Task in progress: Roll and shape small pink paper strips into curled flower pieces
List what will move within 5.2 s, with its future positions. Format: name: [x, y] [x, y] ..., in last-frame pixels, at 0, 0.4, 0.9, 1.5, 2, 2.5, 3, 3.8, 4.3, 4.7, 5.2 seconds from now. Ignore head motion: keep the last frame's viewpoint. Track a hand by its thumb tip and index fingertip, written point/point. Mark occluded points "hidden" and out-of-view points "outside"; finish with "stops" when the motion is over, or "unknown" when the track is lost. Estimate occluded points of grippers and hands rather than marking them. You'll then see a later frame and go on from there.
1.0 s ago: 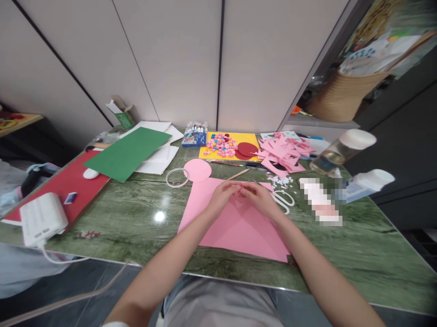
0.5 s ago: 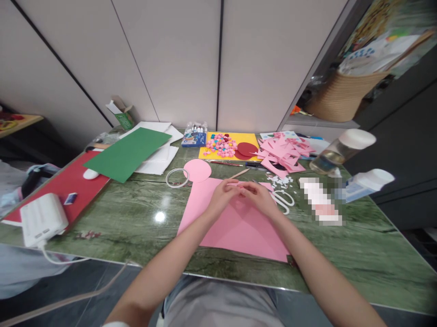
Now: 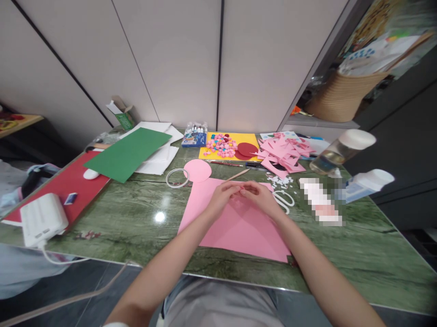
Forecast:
left hand: [240, 189]/[244, 186] [239, 188]/[242, 183] [241, 189]/[244, 186] [245, 193]/[246, 187] [245, 193]/[242, 186] [244, 191]/[242, 187] [238, 186]/[234, 181] [239, 187]/[237, 182] [240, 188]/[235, 182] [241, 190]/[237, 187] [244, 192]/[244, 185]

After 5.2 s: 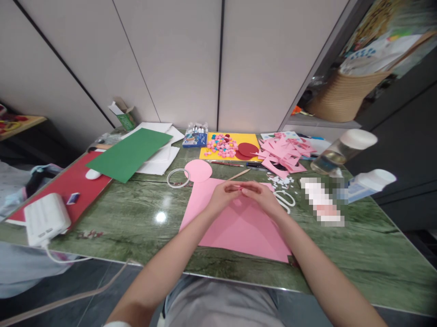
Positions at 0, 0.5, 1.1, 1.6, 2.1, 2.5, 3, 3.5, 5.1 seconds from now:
small pink paper strip: [241, 187] [240, 188] [242, 187] [242, 186] [244, 187] [241, 187] [244, 187] [226, 183] hidden
left hand: [244, 192]/[244, 185] [243, 191]/[239, 184] [241, 188]/[239, 183] [243, 191]/[239, 181] [244, 193]/[244, 186] [243, 192]/[240, 184] [244, 192]/[239, 183] [233, 180]/[229, 177] [206, 167]/[204, 158]
right hand: [244, 190]/[240, 186] [243, 191]/[239, 188] [248, 184]/[240, 185] [248, 185]/[241, 185] [248, 184]/[242, 185] [243, 190]/[239, 186] [243, 190]/[240, 187] [244, 187]/[239, 186] [297, 241]/[285, 231]

